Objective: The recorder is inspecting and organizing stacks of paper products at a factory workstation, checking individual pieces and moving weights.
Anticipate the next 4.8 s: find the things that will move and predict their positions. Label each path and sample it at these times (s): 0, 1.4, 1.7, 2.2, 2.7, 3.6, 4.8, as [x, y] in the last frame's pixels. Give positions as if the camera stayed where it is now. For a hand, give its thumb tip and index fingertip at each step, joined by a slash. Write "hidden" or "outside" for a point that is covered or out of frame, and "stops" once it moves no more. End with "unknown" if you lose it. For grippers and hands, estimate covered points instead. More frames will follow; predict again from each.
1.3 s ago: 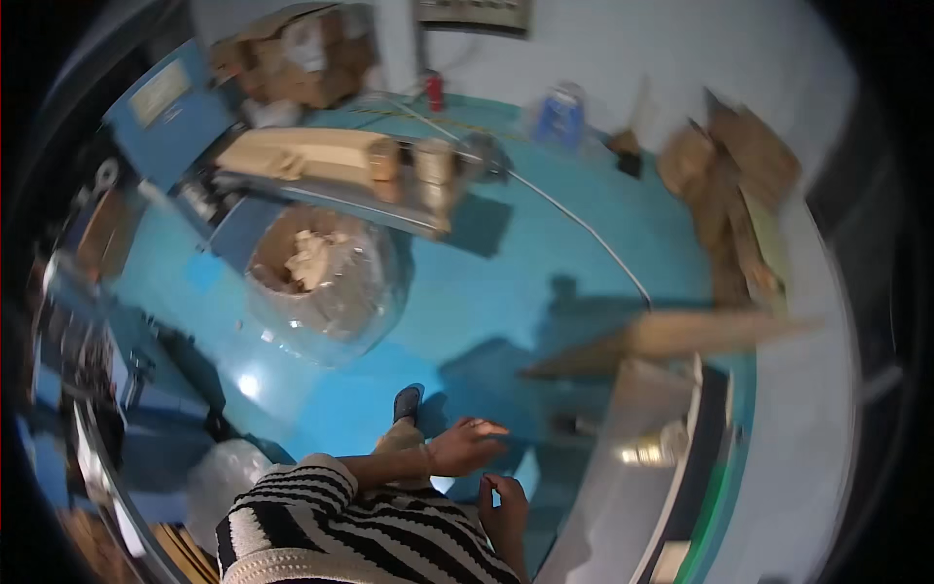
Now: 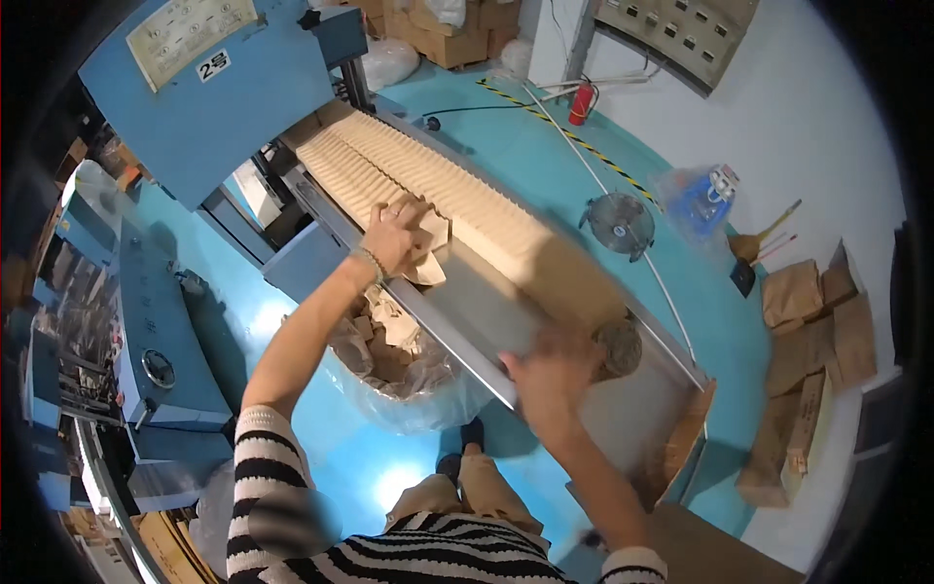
silver tape-wrapped cylindrical weight: [555, 358] [426, 249] stops
orange-brown cylindrical weight: [614, 347] [614, 351] [598, 392] [595, 406] stops
long stack of folded beige paper: [482, 222] [482, 222] [509, 244] [483, 253] [494, 261] [583, 327] [586, 303]
left hand: [415, 256]/[420, 247] [543, 341]/[547, 311] [583, 347]/[597, 319] [383, 142]/[379, 140] [418, 164]/[393, 156] [506, 240]/[480, 211] [527, 275]/[538, 223]
right hand: [512, 360]/[541, 333] [578, 368]/[627, 311] [590, 396]/[617, 358] [608, 323]/[612, 314] [593, 331]/[598, 315] [660, 408]/[700, 408] [638, 372]/[675, 347]

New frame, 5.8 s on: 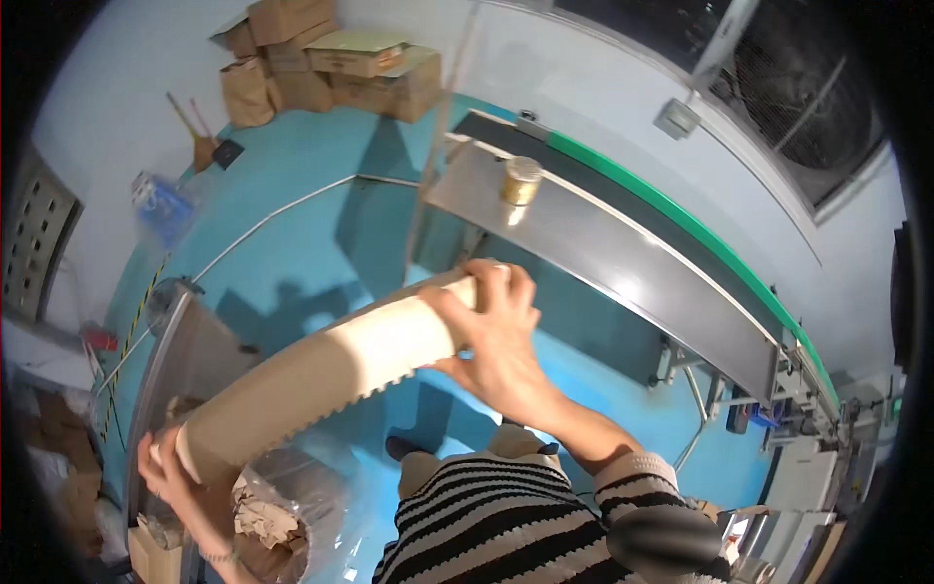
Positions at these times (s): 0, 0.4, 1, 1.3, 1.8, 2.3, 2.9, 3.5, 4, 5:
long stack of folded beige paper: [333, 368] [648, 284] [667, 284] [663, 265] [659, 253] [679, 247] [667, 246] [661, 243] [657, 239] [646, 236]
folded beige paper pack: hidden hidden hidden hidden hidden hidden [783, 220] [799, 210] stops
folded beige paper pack: hidden hidden hidden hidden hidden hidden hidden [764, 230] [756, 229] [792, 234]
left hand: [220, 474]/[174, 432] [588, 288]/[585, 238] [607, 225]/[589, 212] [584, 238]/[567, 202] [719, 294]/[723, 273] [716, 290]/[715, 272] [708, 287]/[708, 269] [705, 282]/[707, 265] [704, 276]/[701, 260] [696, 275]/[696, 258]
right hand: [438, 359]/[422, 296] [698, 331]/[717, 297] [732, 333]/[731, 332] [711, 305]/[718, 302] [721, 292]/[709, 299] [715, 286]/[706, 291] [710, 290]/[701, 296] [714, 277]/[702, 287] [723, 273]/[712, 279] [704, 277]/[697, 284]

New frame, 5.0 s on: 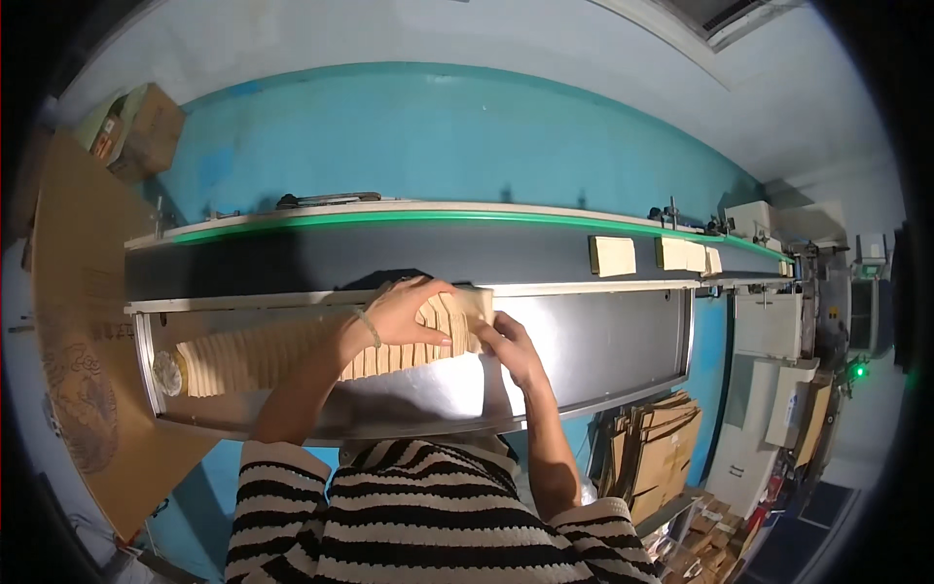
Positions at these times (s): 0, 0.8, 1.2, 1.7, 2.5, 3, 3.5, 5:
long stack of folded beige paper: [321, 347] [315, 354] [310, 351] [302, 353] [295, 355] [288, 356] [274, 350] [254, 336]
folded beige paper pack: [474, 314] [582, 253] [582, 253] [582, 253] [582, 253] [582, 253] [582, 253] hidden
folded beige paper pack: hidden [447, 318] [498, 251] [498, 251] [602, 253] [619, 255] stops
folded beige paper pack: hidden hidden hidden hidden hidden [390, 318] [462, 252] [462, 252]
folded beige paper pack: hidden hidden hidden hidden hidden hidden [377, 317] [485, 254]
left hand: [445, 344]/[453, 291] [432, 350]/[440, 294] [423, 350]/[430, 296] [412, 350]/[417, 300] [397, 356]/[401, 306] [377, 356]/[389, 292] [364, 348]/[375, 292] [313, 339]/[319, 295]
right hand: [479, 315]/[476, 319] [436, 324]/[450, 313] [455, 292]/[458, 298] [448, 280]/[441, 289] [569, 239]/[587, 240] [397, 319]/[403, 315] [378, 319]/[392, 317] [360, 288]/[360, 295]

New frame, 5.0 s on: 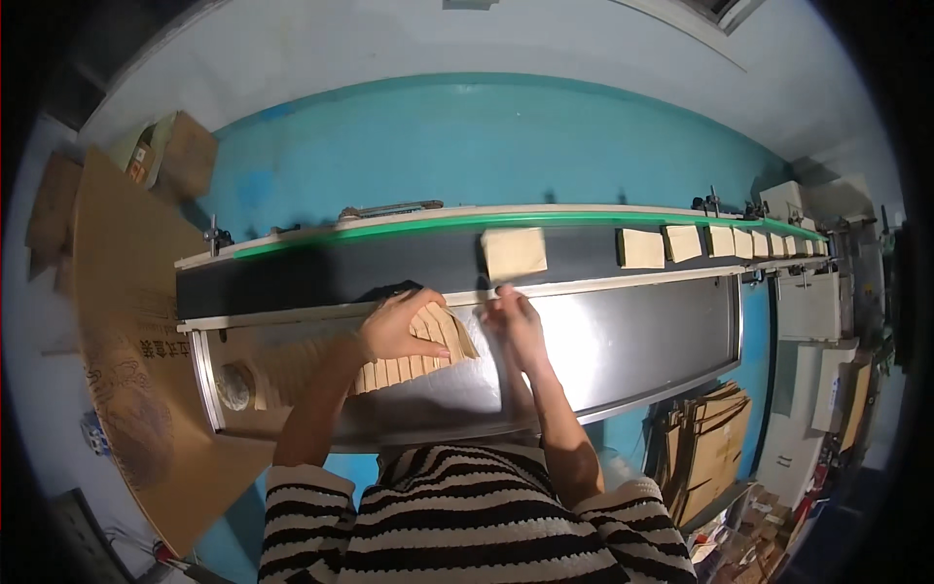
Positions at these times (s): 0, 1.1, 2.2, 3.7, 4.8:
long stack of folded beige paper: [358, 362] [307, 369] [278, 363] [241, 358] [212, 356]
folded beige paper pack: hidden [402, 275] [418, 262] [418, 262] hidden
left hand: [444, 360]/[443, 305] [382, 362]/[385, 316] [332, 358]/[335, 308] [272, 357]/[277, 321] [231, 357]/[234, 326]
right hand: [497, 294]/[486, 302] [428, 289]/[424, 291] [344, 319]/[363, 318] [294, 307]/[308, 313] [238, 329]/[258, 333]

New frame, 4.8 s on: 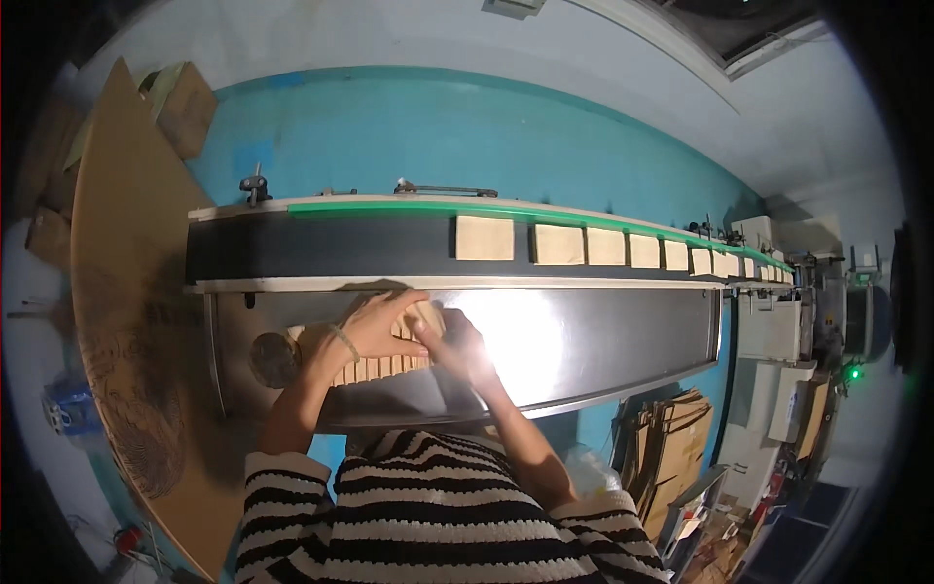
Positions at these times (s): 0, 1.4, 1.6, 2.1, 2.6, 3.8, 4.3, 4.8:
long stack of folded beige paper: [371, 352] [325, 336] [316, 338] [314, 337] [314, 336] [337, 360] [327, 355] [323, 350]
folded beige paper pack: hidden [328, 302] [327, 311] [349, 244] [349, 244] [349, 244] [349, 244] hidden
folded beige paper pack: hidden hidden hidden [347, 318] [549, 246] stops
left hand: [424, 353]/[426, 303] [365, 335]/[365, 287] [354, 339]/[356, 293] [346, 342]/[350, 299] [345, 335]/[343, 291] [361, 365]/[360, 311] [350, 369]/[349, 318] [334, 364]/[336, 318]
right hand: [433, 309]/[439, 316] [379, 298]/[390, 303] [378, 309]/[384, 315] [368, 309]/[375, 317] [363, 262]/[366, 279] [379, 292]/[387, 306] [376, 291]/[380, 297] [355, 333]/[361, 335]

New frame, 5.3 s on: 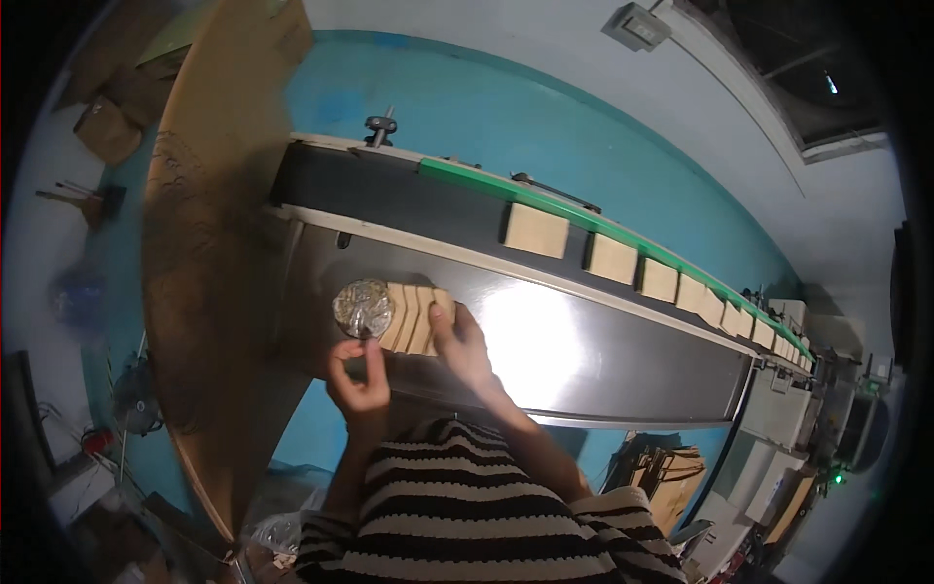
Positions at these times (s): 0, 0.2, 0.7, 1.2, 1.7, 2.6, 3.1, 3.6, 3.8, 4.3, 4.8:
long stack of folded beige paper: [417, 318] [421, 322] [443, 319] [432, 310] [439, 314] hidden hidden hidden hidden hidden hidden
folded beige paper pack: [444, 314] [450, 315] [542, 240] [542, 240] [542, 240] [542, 240] hidden hidden hidden hidden hidden
folded beige paper pack: hidden hidden [461, 308] [485, 248] [524, 251] [559, 271] hidden hidden hidden hidden hidden
folded beige paper pack: hidden hidden hidden hidden [462, 319] [499, 247] [499, 247] hidden hidden hidden hidden
left hand: [378, 342]/[363, 339] [421, 359]/[386, 338] [457, 339]/[428, 308] [450, 329]/[423, 297] [451, 332]/[429, 298] [445, 262]/[445, 235] [569, 389]/[563, 378] outside outside outside outside
right hand: [433, 312]/[437, 310] [448, 324]/[447, 316] [455, 306]/[464, 302] [497, 272]/[489, 278] [460, 318]/[453, 315] [545, 287]/[544, 290] [602, 337]/[593, 335] outside outside outside outside

